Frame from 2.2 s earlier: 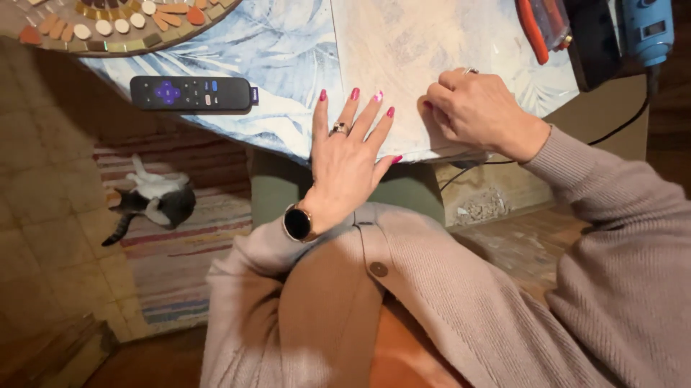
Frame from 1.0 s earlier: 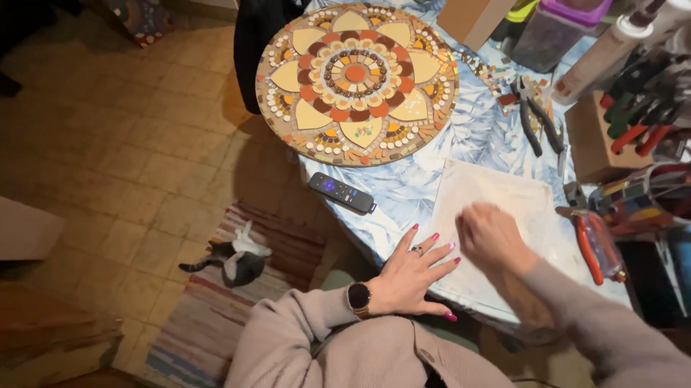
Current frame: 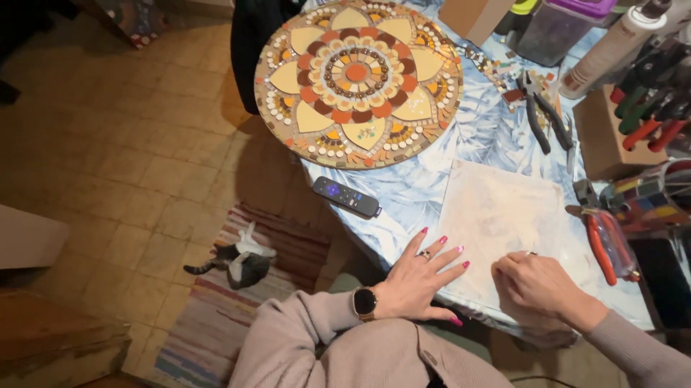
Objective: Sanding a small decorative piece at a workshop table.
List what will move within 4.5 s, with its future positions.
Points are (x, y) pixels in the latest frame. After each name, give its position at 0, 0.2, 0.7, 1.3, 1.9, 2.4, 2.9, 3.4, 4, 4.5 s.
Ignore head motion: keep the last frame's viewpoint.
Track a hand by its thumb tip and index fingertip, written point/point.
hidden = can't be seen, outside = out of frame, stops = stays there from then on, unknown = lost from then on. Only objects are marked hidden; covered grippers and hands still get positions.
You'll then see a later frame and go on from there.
right hand: (501, 274)/(499, 269) (471, 221)/(477, 226) (489, 264)/(493, 263) (504, 283)/(507, 278) (486, 265)/(491, 263) (466, 217)/(476, 219) (482, 255)/(488, 252) (505, 275)/(510, 272) (507, 268)/(513, 266) (544, 230)/(549, 251)

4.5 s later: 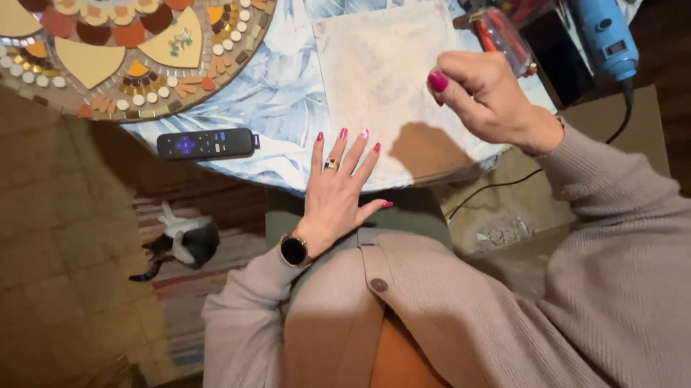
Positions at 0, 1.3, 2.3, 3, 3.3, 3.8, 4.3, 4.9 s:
small round white mosaic tile: hidden hidden (393, 126) (390, 129) hidden hidden hidden (379, 134)
left hand: (388, 202)/(376, 144) (388, 193)/(372, 141) (395, 130)/(396, 114) (394, 136)/(393, 117) (394, 156)/(383, 118) (386, 187)/(373, 143) (387, 165)/(362, 121) (387, 137)/(381, 124)
right hand: (431, 79)/(444, 102) (426, 123)/(432, 115) (398, 122)/(413, 151) (396, 122)/(411, 151) (408, 126)/(413, 130) (356, 79)/(368, 83) (394, 123)/(396, 129) (388, 129)/(396, 153)

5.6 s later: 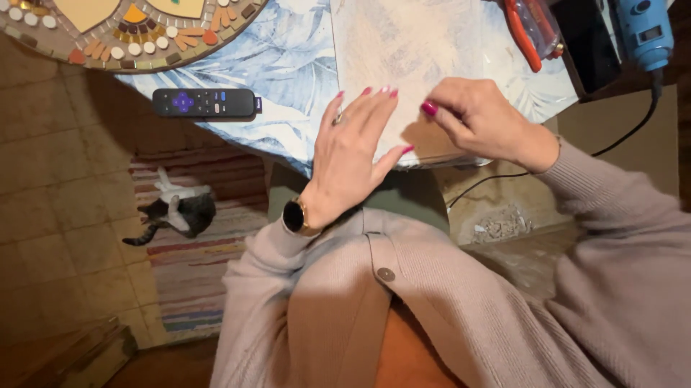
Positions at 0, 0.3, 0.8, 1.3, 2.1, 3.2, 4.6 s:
left hand: (407, 143)/(396, 94) (402, 172)/(391, 124) (397, 171)/(385, 120) (394, 176)/(385, 123) (394, 180)/(385, 127) (411, 123)/(414, 106) (393, 173)/(386, 120)
right hand: (428, 111)/(437, 117) (419, 113)/(422, 110) (411, 103)/(424, 105) unknown

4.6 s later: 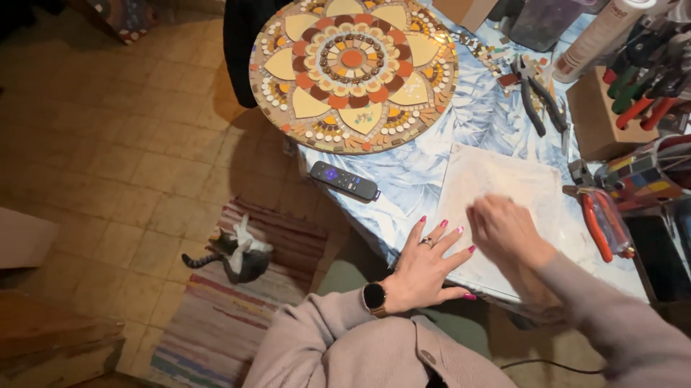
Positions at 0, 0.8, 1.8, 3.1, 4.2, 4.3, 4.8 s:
left hand: (467, 295)/(472, 250) (468, 294)/(472, 249) (466, 292)/(476, 246) (473, 291)/(479, 245) (541, 245)/(553, 208) (543, 245)/(559, 214) (538, 238)/(551, 216)
right hand: (474, 213)/(484, 217) (470, 198)/(481, 204) (501, 257)/(505, 254) (491, 243)/(498, 242) (558, 226)/(542, 242) (558, 228)/(540, 238) (546, 227)/(537, 250)

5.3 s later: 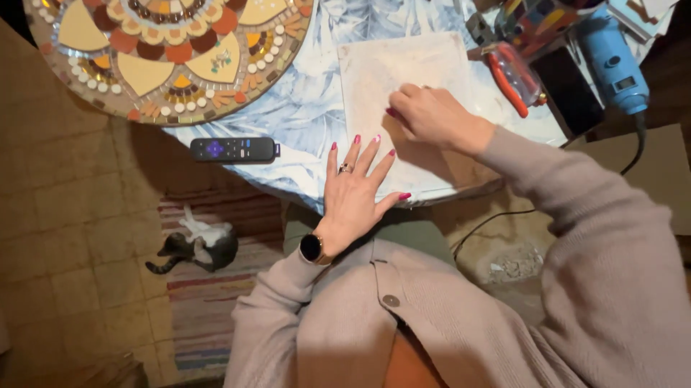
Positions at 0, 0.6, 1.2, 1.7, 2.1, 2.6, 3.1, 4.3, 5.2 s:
left hand: (405, 195)/(393, 155) (410, 209)/(398, 160) (396, 133)/(395, 113) (398, 139)/(409, 111) (385, 177)/(384, 149) (388, 200)/(386, 154) (398, 206)/(388, 157) (395, 205)/(387, 151) (401, 207)/(391, 154)
right hand: (397, 117)/(399, 109) (445, 159)/(438, 149) (398, 122)/(397, 145) (406, 127)/(411, 146) (406, 134)/(407, 140) (378, 109)/(388, 115) (380, 117)/(388, 116) (403, 136)/(412, 137) (429, 105)/(439, 121)

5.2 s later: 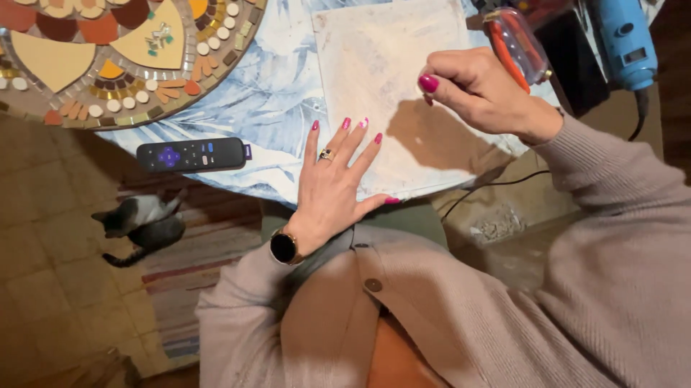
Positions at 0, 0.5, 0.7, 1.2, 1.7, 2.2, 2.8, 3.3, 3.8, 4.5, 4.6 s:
left hand: (390, 197)/(378, 138) (386, 195)/(376, 138) (386, 195)/(374, 139) (394, 178)/(367, 127) (381, 131)/(378, 110) (390, 158)/(379, 119) (387, 184)/(373, 135) (386, 190)/(371, 137) stops
right hand: (423, 85)/(433, 102) (397, 115)/(409, 114) (354, 88)/(367, 88) (413, 119)/(418, 115) (384, 122)/(381, 134) (409, 121)/(418, 124) (330, 40)/(344, 44) (401, 119)/(415, 120) (374, 103)/(386, 109) (412, 111)/(417, 124) (414, 117)/(415, 120)

